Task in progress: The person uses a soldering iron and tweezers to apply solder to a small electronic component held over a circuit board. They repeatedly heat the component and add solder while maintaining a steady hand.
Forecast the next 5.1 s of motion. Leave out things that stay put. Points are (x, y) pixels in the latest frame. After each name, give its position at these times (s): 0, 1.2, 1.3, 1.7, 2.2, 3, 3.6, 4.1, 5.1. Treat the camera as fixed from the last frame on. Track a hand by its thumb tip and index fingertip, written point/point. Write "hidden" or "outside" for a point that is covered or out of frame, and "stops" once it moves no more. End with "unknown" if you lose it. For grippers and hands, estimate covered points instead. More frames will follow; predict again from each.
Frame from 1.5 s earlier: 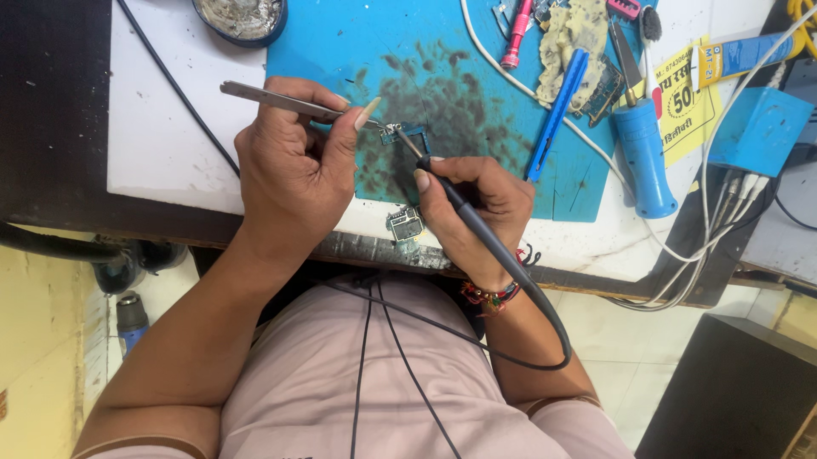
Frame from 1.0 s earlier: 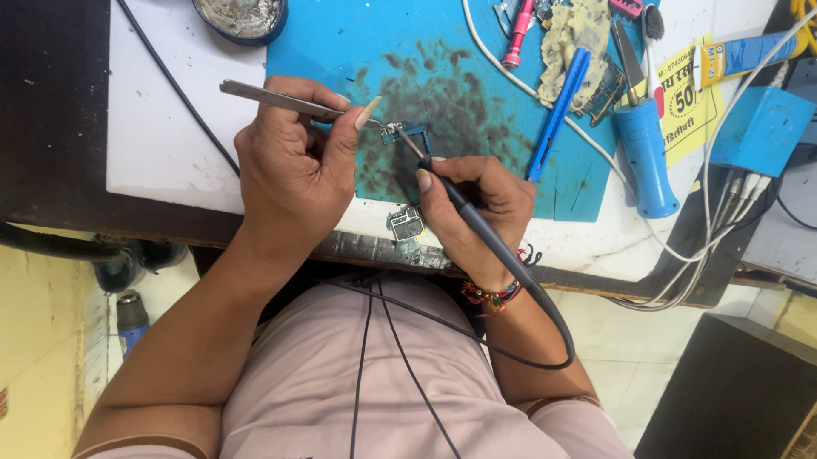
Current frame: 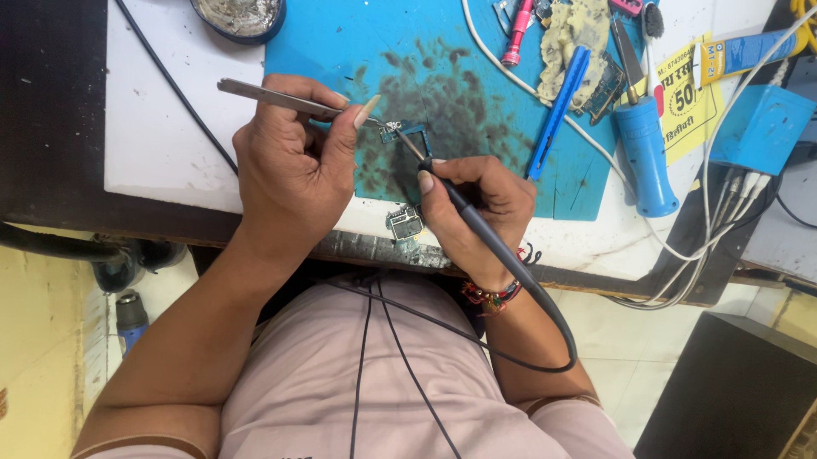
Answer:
metal tweezers: (299, 105) (299, 103) (299, 104) (303, 102) (314, 113) (311, 97) (307, 97) (306, 99) (285, 102)
black soldering iron: (477, 224) (476, 224) (477, 224) (551, 188) (531, 193) (504, 201) (500, 205) (500, 206) (467, 232)
phone circuit board with long thin arm: (426, 147) (426, 147) (426, 147) (426, 147) (426, 147) (426, 147) (426, 147) (426, 147) (433, 163)
right hand: (427, 174)/(440, 169) (428, 173)/(439, 170) (430, 172)/(441, 170) (513, 97)/(542, 76) unknown

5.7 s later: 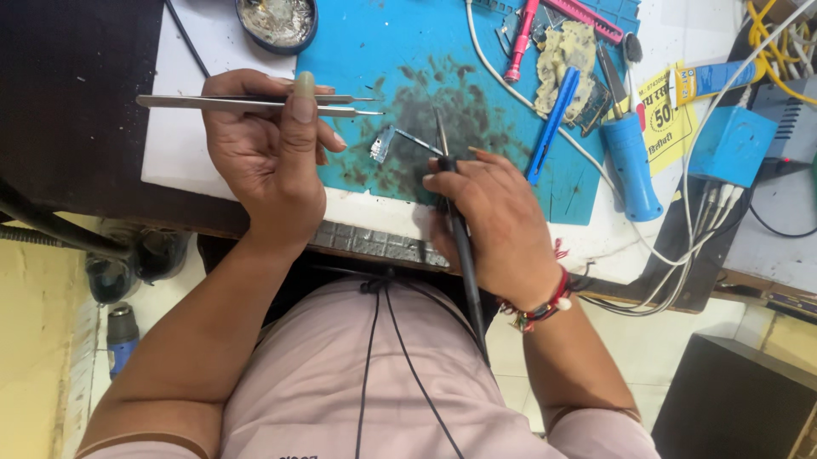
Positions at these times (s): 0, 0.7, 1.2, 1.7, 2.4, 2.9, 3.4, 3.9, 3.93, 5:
metal tweezers: (259, 105) (333, 108) (284, 111) (261, 120) (336, 161) (322, 133) (346, 141) stops
black soldering iron: (458, 229) (479, 184) (451, 203) (436, 177) (495, 241) (474, 206) (474, 244) stops
phone circuit board with long thin arm: (419, 144) (442, 127) (438, 121) (402, 94) (406, 101) (385, 73) (386, 80) stops
left hand: (308, 96)/(287, 100) (354, 119)/(359, 137) (299, 114)/(318, 126) (285, 117)/(301, 118) (383, 172)/(372, 151) (385, 141)/(365, 129) (398, 144)/(379, 141) stops
right hand: (436, 217)/(435, 179) (470, 151)/(484, 125) (439, 168)/(454, 153) (421, 126)/(434, 118) (464, 199)/(473, 181) (444, 167)/(465, 132) (439, 203)/(454, 199) stops

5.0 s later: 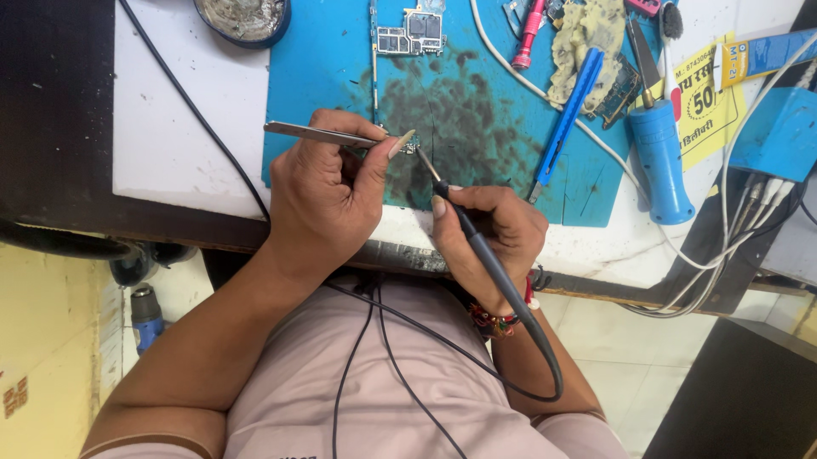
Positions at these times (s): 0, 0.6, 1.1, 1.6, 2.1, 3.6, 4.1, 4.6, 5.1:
metal tweezers: (334, 138) (334, 136) (332, 133) (333, 133) (333, 133) (337, 141) (339, 142) (334, 142) (341, 155)

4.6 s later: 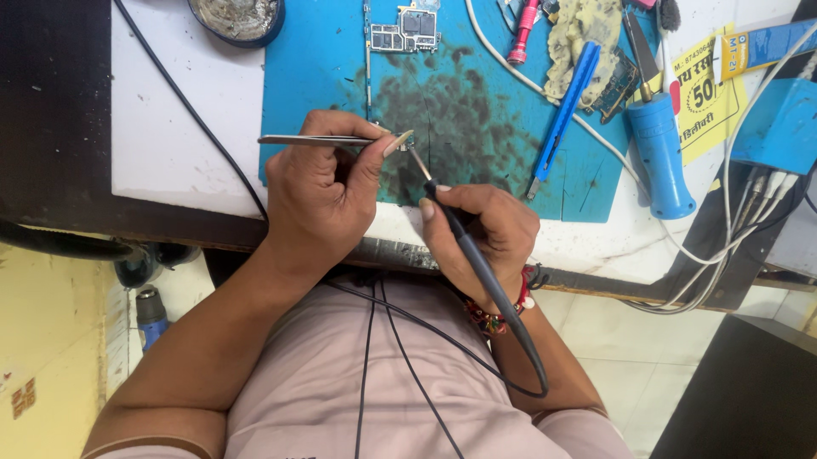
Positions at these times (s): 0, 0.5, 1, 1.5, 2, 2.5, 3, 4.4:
metal tweezers: (328, 140) (336, 154) (335, 185) (340, 195) (306, 210) (265, 168) (266, 177) (279, 108)
black soldering iron: (468, 247) (477, 243) (476, 241) (463, 251) (460, 249) (459, 248) (461, 247) (461, 215)
phone circuit board with long thin arm: (369, 64) (369, 64) (369, 64) (369, 64) (312, 102) (309, 100) (334, 71) (365, 58)
left hand: (390, 139)/(369, 134) (376, 134)/(368, 122) (368, 156)/(367, 145) (362, 176)/(366, 167) (359, 184)/(354, 175) (333, 154)/(326, 144) (331, 150)/(318, 136) (309, 115)/(326, 152)
right hand: (434, 200)/(452, 192) (438, 193)/(460, 182) (437, 192)/(457, 181) (423, 204)/(442, 199) (424, 201)/(441, 197) (424, 200)/(440, 196) (423, 199)/(441, 197) (419, 175)/(435, 137)

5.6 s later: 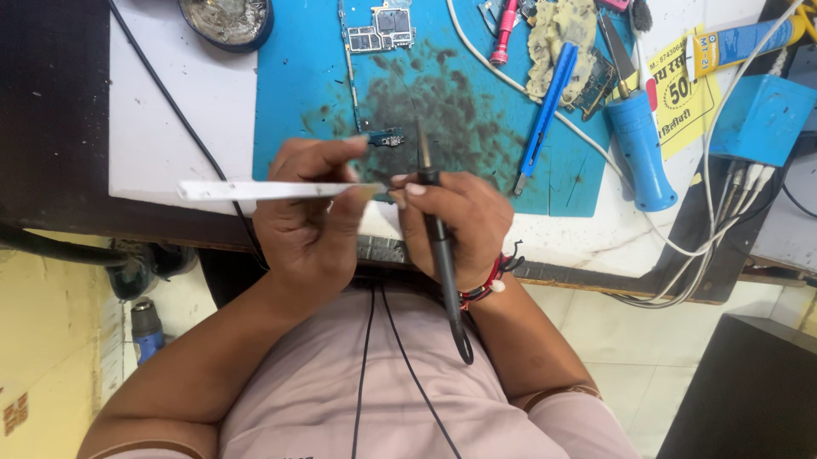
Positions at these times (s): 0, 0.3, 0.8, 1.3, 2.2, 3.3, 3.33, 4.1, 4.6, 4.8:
metal tweezers: (283, 190) (298, 189) (299, 172) (327, 162) stops
black soldering iron: (437, 229) (453, 224) (497, 211) (467, 247) (460, 247) (452, 248) stops
left hand: (353, 195)/(355, 151) (384, 203)/(379, 163) (371, 164)/(365, 148) (383, 154)/(369, 145) stops
right hand: (399, 190)/(416, 192) (418, 183)/(443, 184) (480, 206)/(501, 161) (428, 203)/(446, 195) (422, 203)/(439, 198) (420, 205)/(431, 199) stops

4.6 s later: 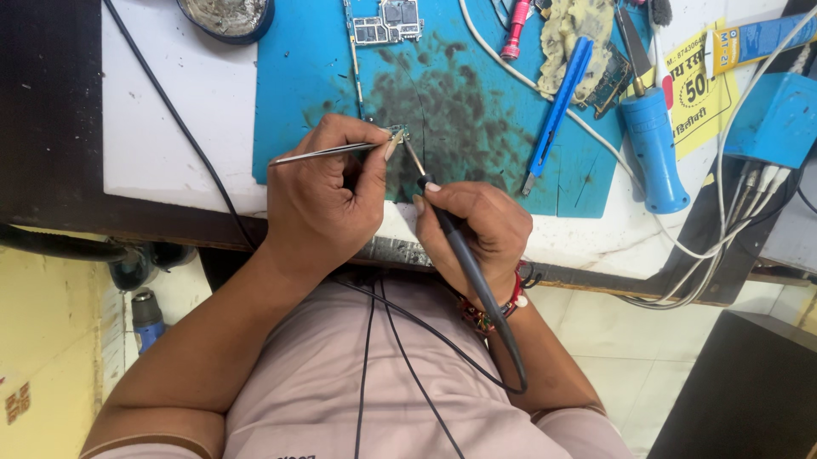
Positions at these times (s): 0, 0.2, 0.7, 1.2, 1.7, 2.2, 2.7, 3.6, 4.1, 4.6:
metal tweezers: (329, 152) (330, 150) (329, 151) (330, 152) (331, 152) (314, 140) hidden hidden hidden (182, 20)
left hand: (386, 142)/(377, 139) (385, 143)/(377, 138) (384, 143)/(375, 139) (384, 143)/(376, 139) (385, 144)/(377, 139) (378, 142)/(366, 131) (179, 2)/outside outside/(189, 38) outside/(194, 8) outside/(198, 46)

